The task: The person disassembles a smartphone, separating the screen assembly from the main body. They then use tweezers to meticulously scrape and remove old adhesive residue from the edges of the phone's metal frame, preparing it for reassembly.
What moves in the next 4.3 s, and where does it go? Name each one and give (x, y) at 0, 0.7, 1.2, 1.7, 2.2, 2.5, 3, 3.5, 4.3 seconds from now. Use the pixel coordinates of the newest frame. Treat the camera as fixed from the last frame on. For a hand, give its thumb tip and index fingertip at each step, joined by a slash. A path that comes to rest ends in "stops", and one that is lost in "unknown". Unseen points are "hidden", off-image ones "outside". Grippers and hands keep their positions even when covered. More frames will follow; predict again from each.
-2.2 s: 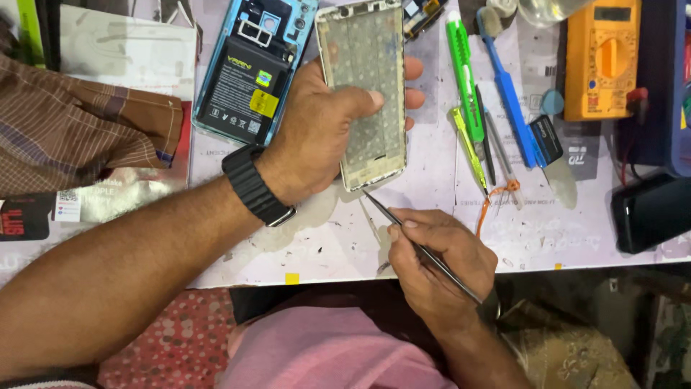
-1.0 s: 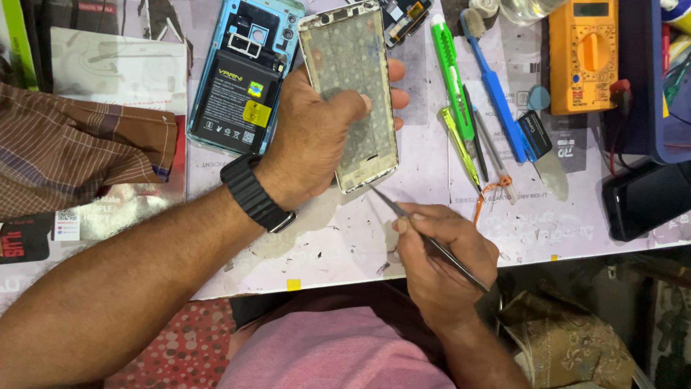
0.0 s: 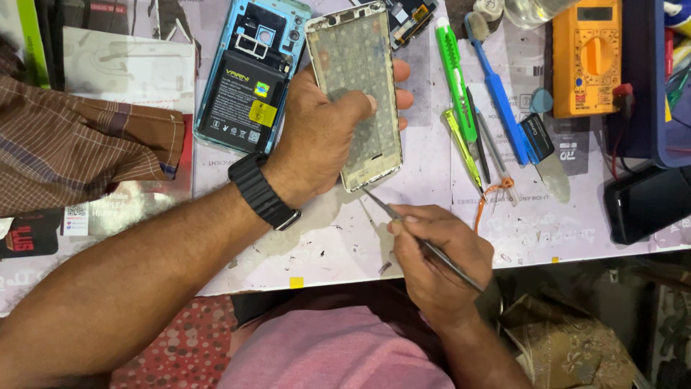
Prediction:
white metal phone frame: (357, 96) (360, 97) (345, 81) (314, 65) (305, 57) (329, 69) (343, 53) (356, 33) (352, 27)
metal tweezers: (423, 241) (423, 240) (418, 227) (409, 196) (422, 178) (491, 44) (462, 128) (439, 192) (430, 190)
phone display panel: (407, 16) (407, 16) (407, 16) (407, 16) (407, 16) outside outside outside outside
left hand: (367, 103)/(391, 59) (368, 103)/(392, 57) (355, 86)/(384, 42) (320, 67)/(348, 1) (313, 46)/outside (342, 58)/(359, 1) (353, 45)/outside (363, 40)/outside (369, 23)/outside
right hand: (401, 225)/(415, 223) (401, 224)/(413, 222) (381, 212)/(394, 204) (368, 187)/(378, 178) (386, 179)/(396, 161) (443, 54)/(451, 28) (417, 25)/outside (406, 175)/(416, 159) (400, 172)/(411, 164)

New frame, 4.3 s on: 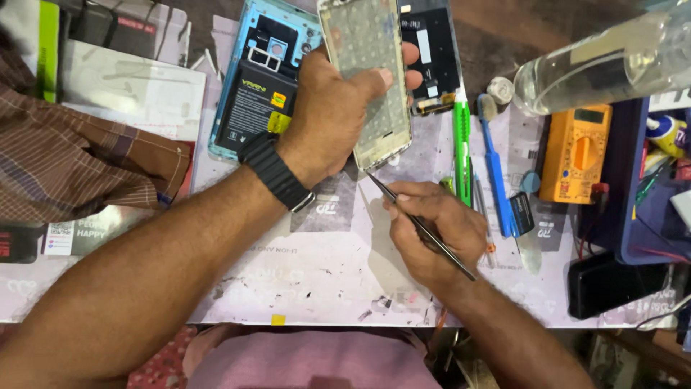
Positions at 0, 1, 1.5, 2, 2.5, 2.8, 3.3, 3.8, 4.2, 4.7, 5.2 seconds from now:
metal tweezers: (420, 226) (421, 219) (423, 221) (433, 215) (432, 214) (428, 220) (426, 218) (433, 213) stops
right hand: (395, 207)/(407, 202) (395, 206)/(404, 200) (395, 209)/(404, 200) (403, 199)/(415, 192) (404, 200)/(414, 193) (401, 206)/(408, 198) (400, 207)/(409, 200) (404, 200)/(415, 193) stops

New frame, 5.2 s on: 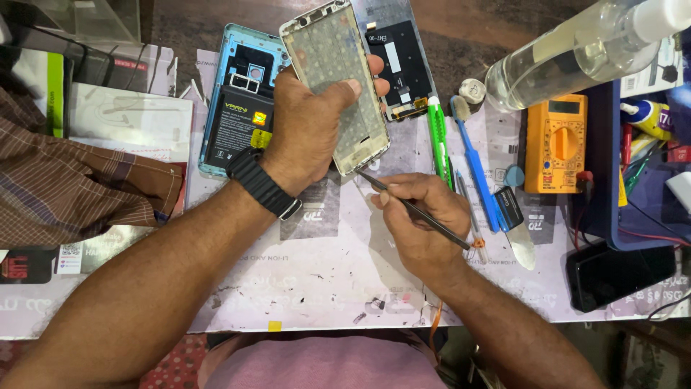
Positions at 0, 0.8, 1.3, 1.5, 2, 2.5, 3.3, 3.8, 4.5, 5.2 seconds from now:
metal tweezers: (413, 210) (425, 203) (418, 210) (417, 211) (416, 208) (415, 205) (413, 210) (420, 208) (358, 252) (358, 252)
right hand: (387, 198)/(396, 191) (398, 191)/(404, 182) (390, 200)/(399, 191) (388, 199)/(400, 189) (388, 196)/(400, 191) (390, 201)/(395, 193) (383, 197)/(397, 190) (390, 199)/(402, 190) (362, 190)/(362, 173) (358, 178)/(357, 174)

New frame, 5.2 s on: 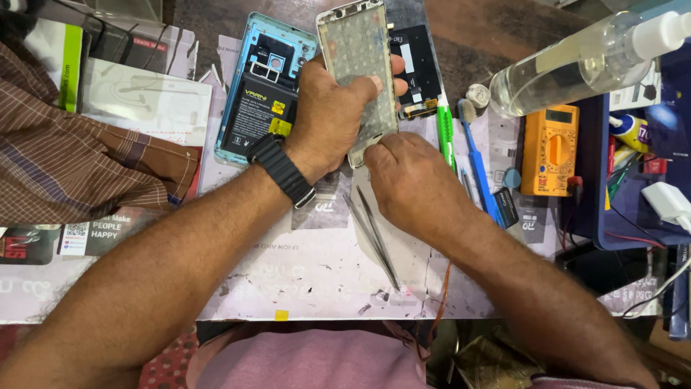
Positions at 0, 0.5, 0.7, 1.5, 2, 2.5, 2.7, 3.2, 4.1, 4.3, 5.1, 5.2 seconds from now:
metal tweezers: (375, 238) (375, 238) (375, 238) (380, 244) (393, 242) (436, 253) (435, 248) (470, 214) (453, 200) (451, 204) (455, 212) (454, 212)
left hand: (374, 80)/(391, 57) (375, 78)/(391, 52) (376, 80)/(392, 54) (379, 81)/(394, 54) (378, 85)/(395, 49) (381, 86)/(398, 53) (381, 88)/(400, 53) stops
right hand: (376, 167)/(376, 163) (362, 178)/(367, 165) (371, 233)/(370, 227) (373, 240)/(366, 205) (390, 239)/(389, 226) (411, 233)/(401, 209) (410, 233)/(409, 208) (433, 200)/(440, 183) (420, 200)/(418, 180) (416, 204)/(416, 182) (424, 194)/(432, 184) (424, 195)/(432, 185)

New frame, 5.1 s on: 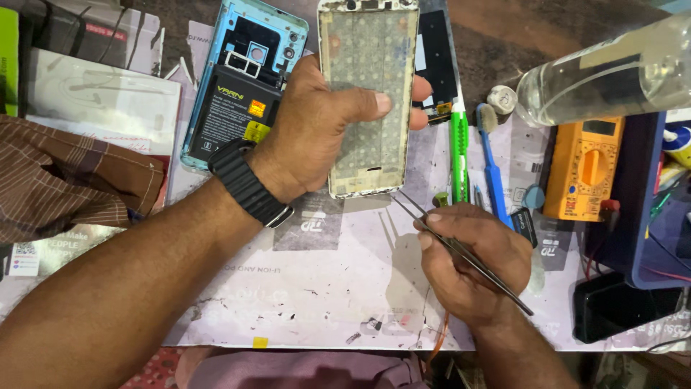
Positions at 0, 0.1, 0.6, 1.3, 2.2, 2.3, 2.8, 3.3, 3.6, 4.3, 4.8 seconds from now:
metal tweezers: (462, 253) (461, 252) (464, 247) (480, 221) (478, 219) (477, 220) (481, 236) (464, 233) (489, 243) (465, 260) (449, 254)
yellow-green slim tool: (442, 202) (442, 202) (442, 202) hidden hidden hidden (424, 262) (416, 252) (465, 210) stops
left hand: (380, 104)/(407, 66) (381, 103)/(409, 65) (383, 103)/(409, 63) (380, 88)/(407, 43) (380, 91)/(408, 57) (380, 93)/(408, 62) (380, 89)/(406, 43) (381, 88)/(409, 47) stops
right hand: (427, 228)/(437, 220) (427, 228)/(438, 221) (426, 225)/(437, 216) (449, 213)/(447, 200) (450, 218)/(445, 202) (452, 218)/(446, 203) (450, 220)/(454, 211) (424, 222)/(423, 213) (450, 224)/(457, 211) (446, 239)/(444, 209) (424, 232)/(437, 220)

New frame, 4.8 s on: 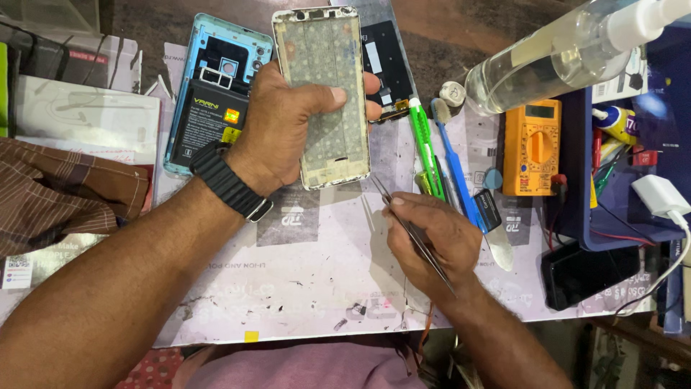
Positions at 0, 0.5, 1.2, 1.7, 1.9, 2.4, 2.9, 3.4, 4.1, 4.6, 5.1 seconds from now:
white metal phone frame: (325, 97) (323, 97) (332, 107) (357, 113) (362, 107) (348, 108) (342, 107) (350, 112) (358, 106) (355, 108) (334, 102)
metal tweezers: (415, 234) (420, 238) (434, 198) (438, 200) (443, 201) (443, 244) (372, 277) (373, 277) (386, 261) (382, 263) (378, 264)
left hand: (337, 96)/(357, 58) (334, 96)/(355, 56) (341, 105)/(371, 76) (353, 119)/(369, 89) (364, 137)/(383, 118) (346, 129)/(389, 112) (324, 88)/(382, 105) (320, 85)/(391, 103) (298, 79)/(394, 109) (295, 74)/(395, 96) (331, 97)/(381, 93)
right hand: (392, 219)/(400, 204) (393, 219)/(399, 204) (395, 187)/(404, 171) (389, 188)/(411, 172) (395, 188)/(415, 172) (421, 226)/(436, 195) (349, 248)/(345, 243) (340, 254)/(346, 238) (356, 247)/(371, 233) stops

